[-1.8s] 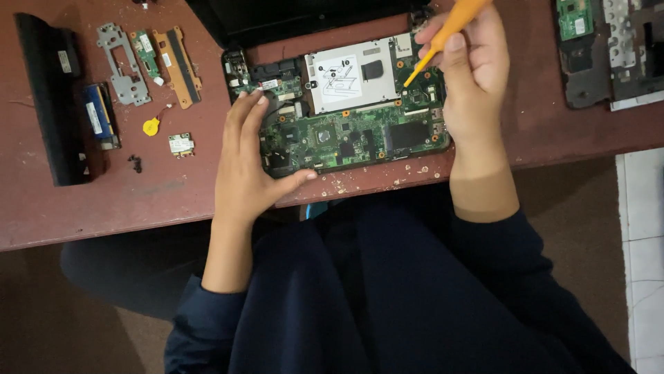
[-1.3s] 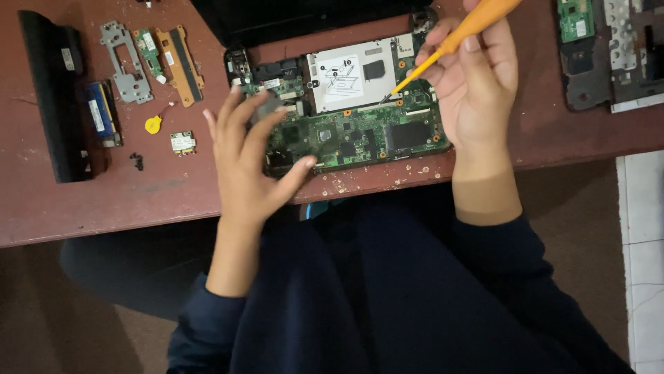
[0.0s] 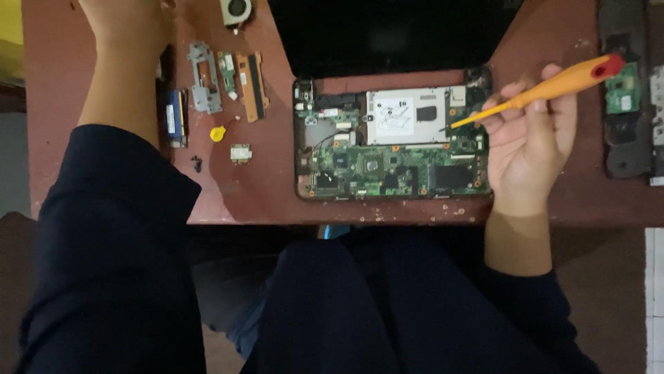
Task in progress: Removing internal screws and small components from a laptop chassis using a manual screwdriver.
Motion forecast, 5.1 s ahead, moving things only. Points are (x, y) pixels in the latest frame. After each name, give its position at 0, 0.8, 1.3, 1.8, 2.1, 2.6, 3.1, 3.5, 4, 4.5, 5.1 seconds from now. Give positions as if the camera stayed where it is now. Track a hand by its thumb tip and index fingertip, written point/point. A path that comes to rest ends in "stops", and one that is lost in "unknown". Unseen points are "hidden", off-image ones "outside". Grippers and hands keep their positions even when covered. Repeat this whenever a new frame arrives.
orange screwdriver with red cap: (536, 93) (540, 90) (541, 93) (549, 99) (558, 99) (399, 66) (399, 70) (384, 78) (386, 86) (409, 80) (387, 73)
right hand: (534, 97)/(545, 71) (535, 97)/(546, 70) (536, 102)/(549, 71) (543, 103)/(562, 81) (552, 96)/(582, 79) (387, 76)/(404, 37) (397, 81)/(398, 38) (375, 77)/(386, 72) (370, 97)/(380, 76) (394, 89)/(407, 94) (393, 78)/(384, 53)

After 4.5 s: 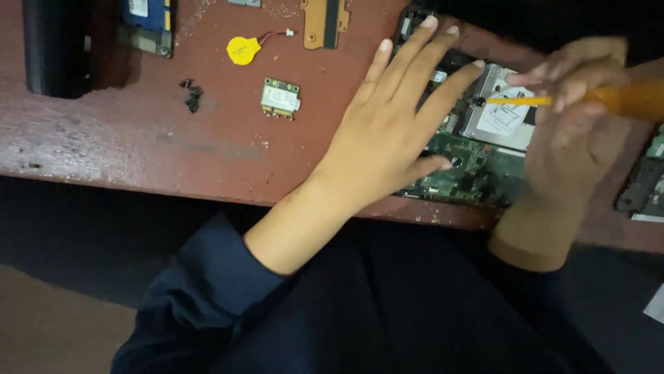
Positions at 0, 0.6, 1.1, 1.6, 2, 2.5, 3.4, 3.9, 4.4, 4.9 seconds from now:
orange screwdriver with red cap: (591, 101) (586, 87) (572, 79) (577, 97) (570, 83) (582, 82) (618, 89) outside (636, 160) (637, 166)
left hand: (444, 167)/(474, 70) (438, 164)/(470, 68) (440, 162)/(471, 65) (440, 161)/(469, 66) (442, 158)/(474, 62) (441, 163)/(475, 68) (443, 170)/(478, 69) (458, 171)/(480, 91) (466, 176)/(479, 96) (459, 173)/(477, 93)
right hand: (576, 110)/(555, 107) (592, 97)/(608, 58) (571, 81)/(600, 48) (598, 94)/(597, 68) (583, 88)/(587, 60) (589, 85)/(576, 83) (580, 96)/(600, 68) outside (628, 150)/(645, 149) (629, 152)/(653, 152)

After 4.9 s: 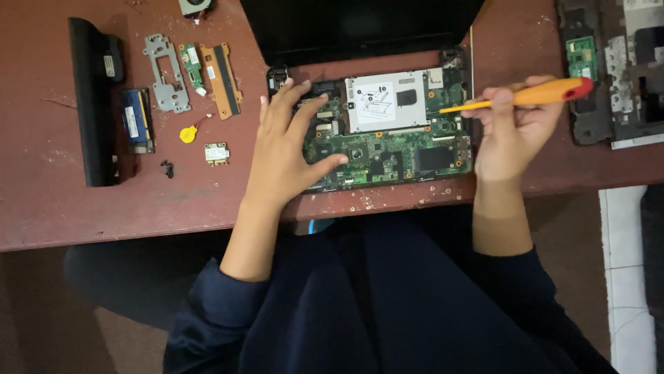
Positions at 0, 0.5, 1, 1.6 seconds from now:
orange screwdriver with red cap: (518, 98) (514, 98) (508, 99) (503, 98)
right hand: (501, 90)/(525, 81) (498, 90)/(522, 82) (491, 94)/(513, 84) (482, 93)/(504, 82)

